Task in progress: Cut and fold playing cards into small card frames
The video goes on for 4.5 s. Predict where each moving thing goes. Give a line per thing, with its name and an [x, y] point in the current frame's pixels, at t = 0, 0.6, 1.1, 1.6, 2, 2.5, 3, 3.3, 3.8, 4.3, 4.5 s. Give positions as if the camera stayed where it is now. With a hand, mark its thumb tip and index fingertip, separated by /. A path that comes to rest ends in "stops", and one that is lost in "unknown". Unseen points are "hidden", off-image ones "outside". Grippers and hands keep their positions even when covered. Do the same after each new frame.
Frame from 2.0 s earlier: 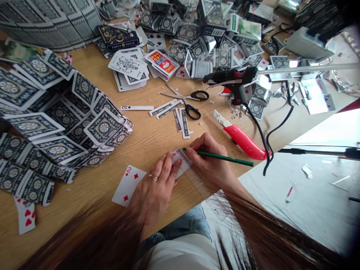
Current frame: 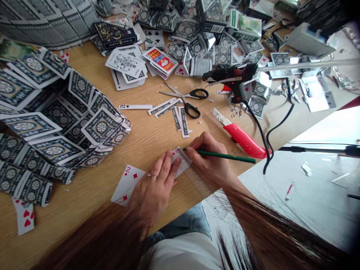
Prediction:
green pencil: [219, 155] [219, 155] [220, 156] [219, 157] [219, 156] [220, 156] [220, 157] [221, 179] [210, 180] [211, 180] [210, 171]
clear plastic ruler: [200, 183] [200, 183] [200, 183] [200, 183] [200, 183] [200, 183] [201, 183] [203, 183] [197, 180] [195, 163] [196, 156]
ace of diamonds card: [179, 164] [179, 163] [179, 163] [179, 163] [180, 163] [180, 163] [180, 163] [178, 164] [171, 170] [172, 166] [176, 161]
left hand: [172, 176]/[178, 158] [172, 174]/[178, 159] [174, 174]/[178, 158] [173, 175]/[178, 159] [174, 175]/[178, 158] [174, 175]/[179, 159] [173, 176]/[179, 159] [169, 177]/[179, 159] [182, 203]/[186, 195] [172, 192]/[172, 176] [171, 186]/[174, 166]
right hand: [187, 150]/[195, 153] [187, 150]/[195, 153] [187, 150]/[194, 152] [187, 151]/[194, 152] [187, 150]/[194, 152] [188, 150]/[196, 152] [187, 150]/[195, 152] [198, 166]/[189, 162] [212, 193]/[194, 179] [200, 175]/[186, 166] [195, 169]/[185, 158]

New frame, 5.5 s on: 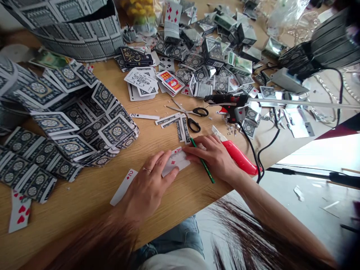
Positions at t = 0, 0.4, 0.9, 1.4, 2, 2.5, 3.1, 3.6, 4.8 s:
left hand: [166, 176]/[177, 169] [170, 190]/[182, 174] [166, 189]/[180, 175] [169, 185]/[174, 170] stops

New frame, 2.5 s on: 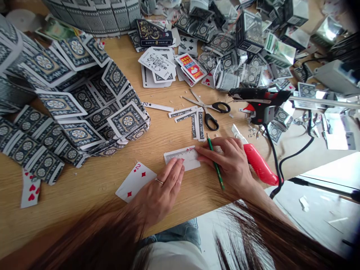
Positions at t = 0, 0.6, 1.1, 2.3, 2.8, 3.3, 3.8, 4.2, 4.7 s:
green pencil: [215, 162] [214, 162] [217, 163] [217, 163] [217, 163] [211, 146] [209, 138] [208, 139] [235, 127]
left hand: [173, 184]/[184, 168] [175, 185]/[184, 168] [175, 184]/[183, 167] [176, 184]/[185, 167] [181, 184]/[184, 165] stops
right hand: [201, 156]/[196, 148] [200, 157]/[195, 149] [201, 156]/[201, 153] [200, 157]/[201, 152] [200, 157]/[201, 152] [174, 153]/[176, 150] [177, 139]/[187, 140] [176, 140]/[187, 142] [199, 124]/[209, 129]

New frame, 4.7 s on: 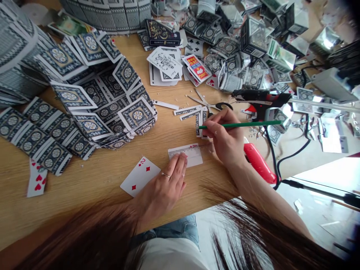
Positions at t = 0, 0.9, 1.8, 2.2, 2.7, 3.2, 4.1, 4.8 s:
green pencil: [240, 124] [202, 150] [207, 146] [212, 139] [227, 138] [235, 156] [236, 158] [226, 133]
right hand: [205, 121]/[213, 126] [174, 153]/[181, 153] [178, 151]/[185, 150] [185, 146]/[191, 147] [196, 143]/[203, 145] [213, 141]/[206, 137] [209, 145]/[205, 138] [198, 143]/[196, 143]

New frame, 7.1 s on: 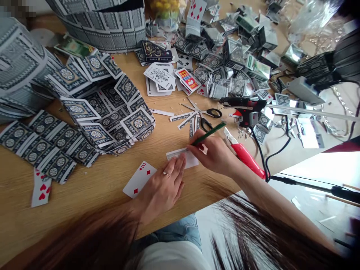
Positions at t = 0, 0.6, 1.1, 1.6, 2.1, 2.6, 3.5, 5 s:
green pencil: [206, 136] [241, 133] [174, 117] stops
clear plastic ruler: [197, 149] [195, 155] [196, 164] [196, 171] [187, 172] stops
ace of diamonds card: [183, 158] [183, 161] [186, 168] [186, 170] [109, 192] [79, 197] [67, 190] [87, 190]
black-handled scissors: [201, 114] [201, 114] [201, 114] [201, 114] [201, 114] [204, 110] [186, 196] [121, 226]
left hand: [182, 181]/[185, 160] [182, 182]/[186, 163] [177, 183]/[182, 168] [177, 179]/[179, 167] [78, 201]/[89, 180] [82, 209]/[86, 188] [78, 206]/[80, 170] [99, 199]/[96, 177]
right hand: [188, 147]/[190, 149] [219, 127]/[215, 127] [193, 176]/[191, 157] [196, 176]/[192, 158] [207, 129]/[207, 118] [211, 115]/[206, 104] [175, 205]/[177, 170] outside/[117, 231]

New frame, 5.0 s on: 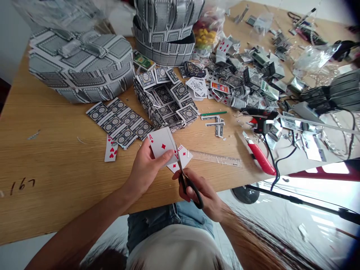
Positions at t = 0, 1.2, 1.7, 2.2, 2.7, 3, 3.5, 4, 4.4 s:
ace of diamonds card: [164, 146] [167, 151] [168, 152] [169, 155] [171, 156] [172, 158] [174, 159] [174, 159] [176, 162]
left hand: [176, 150]/[166, 141] [180, 155]/[170, 145] [180, 157]/[170, 148] [181, 159]/[171, 149] [182, 161]/[173, 152] [183, 163]/[174, 154] [185, 165]/[176, 156] [186, 164]/[178, 154] [187, 169]/[179, 158]
right hand: [186, 188]/[174, 181] [179, 190]/[174, 183] [181, 192]/[176, 184] [181, 190]/[176, 181] [182, 187]/[178, 181] [182, 184]/[179, 184] [183, 179]/[179, 179] [183, 178]/[179, 182] [182, 177]/[181, 186]

